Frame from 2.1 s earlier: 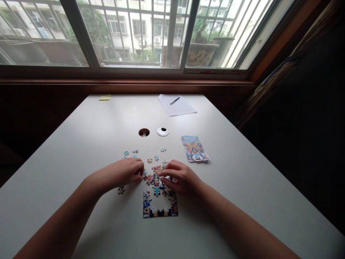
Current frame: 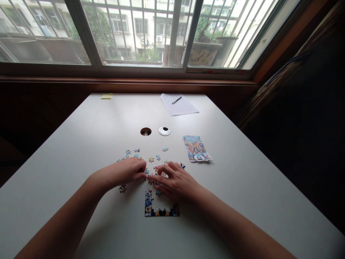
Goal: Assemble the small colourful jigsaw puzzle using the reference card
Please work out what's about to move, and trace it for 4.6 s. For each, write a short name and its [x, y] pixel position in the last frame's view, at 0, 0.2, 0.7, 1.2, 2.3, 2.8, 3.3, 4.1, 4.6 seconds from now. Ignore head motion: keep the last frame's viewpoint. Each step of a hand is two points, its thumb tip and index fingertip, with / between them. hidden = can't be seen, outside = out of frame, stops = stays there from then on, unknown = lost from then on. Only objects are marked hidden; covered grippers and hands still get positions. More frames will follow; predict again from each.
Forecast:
right hand: [158, 187]/[150, 177] [158, 188]/[149, 178] [157, 189]/[150, 178] [157, 189]/[150, 178] [165, 177]/[160, 173] [165, 188]/[173, 192] [167, 188]/[175, 193] stops

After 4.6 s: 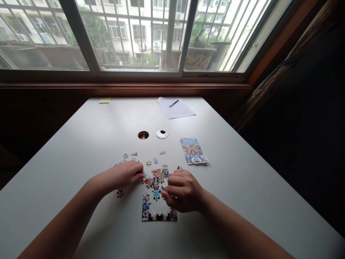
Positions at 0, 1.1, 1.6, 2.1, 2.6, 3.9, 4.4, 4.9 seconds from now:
left hand: [144, 175]/[138, 179] [144, 176]/[139, 179] [143, 176]/[138, 179] [144, 176]/[138, 179] [144, 175]/[138, 179] [145, 176]/[139, 179] [142, 173]/[137, 179] [115, 163]/[113, 166]
right hand: [164, 193]/[172, 198] [181, 169]/[175, 184] [180, 168]/[176, 182] [176, 171]/[176, 185] [169, 174]/[173, 188] [168, 174]/[172, 187] [170, 173]/[173, 188] [171, 172]/[174, 186]

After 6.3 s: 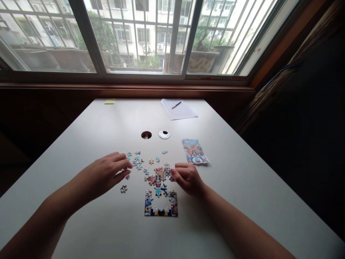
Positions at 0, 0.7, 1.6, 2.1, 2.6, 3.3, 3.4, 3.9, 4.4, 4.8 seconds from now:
black, white and yellow puzzle piece: [123, 189] hidden [126, 187] [132, 183] [132, 183] [136, 178] [137, 178] [139, 175] [147, 170] [147, 171]
left hand: [129, 172]/[132, 172] [125, 175]/[147, 170] [123, 190]/[129, 184] [134, 190]/[146, 177] [130, 189]/[139, 176] [135, 182]/[138, 183] [137, 181]/[140, 182] [140, 173]/[141, 171] [147, 169]/[148, 166] [147, 170]/[148, 166]

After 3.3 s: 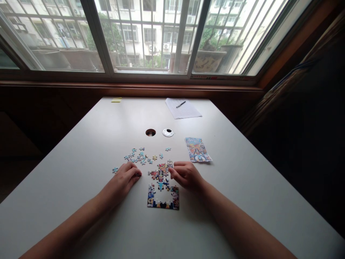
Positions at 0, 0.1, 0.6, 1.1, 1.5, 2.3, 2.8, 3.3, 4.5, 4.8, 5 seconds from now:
black, white and yellow puzzle piece: [140, 172] [140, 171] [143, 169] [150, 165] [151, 166] [151, 168] stops
left hand: [139, 175]/[141, 177] [141, 174]/[143, 176] [143, 167]/[144, 166] [151, 164]/[151, 161] [150, 165]/[152, 161] [150, 165]/[152, 163] [147, 167]/[152, 165] [146, 174]/[151, 166] [145, 173]/[151, 167] [143, 174]/[150, 171] [144, 176]/[150, 174]
right hand: [170, 170]/[177, 181] [170, 170]/[177, 181] [170, 170]/[177, 181] [170, 170]/[176, 181] [170, 170]/[176, 181] [170, 170]/[176, 181] [170, 170]/[176, 181] [164, 176]/[159, 173] [160, 178]/[155, 169] [159, 177]/[154, 167] [159, 178]/[152, 169]

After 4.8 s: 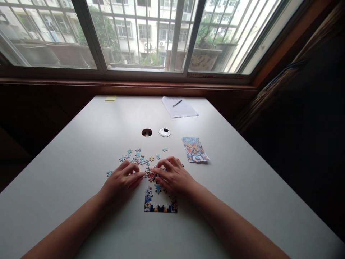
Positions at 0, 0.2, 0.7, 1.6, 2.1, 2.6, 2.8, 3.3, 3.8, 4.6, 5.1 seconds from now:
left hand: [140, 177]/[147, 174] [141, 178]/[147, 176] [142, 178]/[148, 175] [143, 177]/[148, 173] [143, 176]/[149, 171] [143, 177]/[149, 172] [144, 177]/[150, 172] [142, 179]/[150, 174] [145, 182]/[155, 176] stops
right hand: [157, 179]/[151, 169] [156, 181]/[149, 171] [156, 181]/[149, 173] [155, 181]/[149, 173] [156, 181]/[149, 172] [155, 181]/[148, 172] [157, 180]/[149, 171] [179, 154]/[171, 153] stops

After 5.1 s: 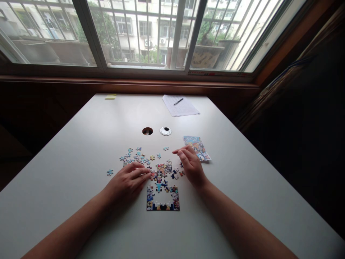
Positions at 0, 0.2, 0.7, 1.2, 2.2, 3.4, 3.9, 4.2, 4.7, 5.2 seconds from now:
left hand: [146, 180]/[155, 174] [146, 180]/[155, 175] [137, 173]/[145, 171] [132, 168]/[137, 169] [113, 161]/[122, 162] [116, 162]/[126, 162] [119, 161]/[126, 162] [127, 161]/[131, 161] [134, 165]/[136, 162] [134, 165]/[137, 163]

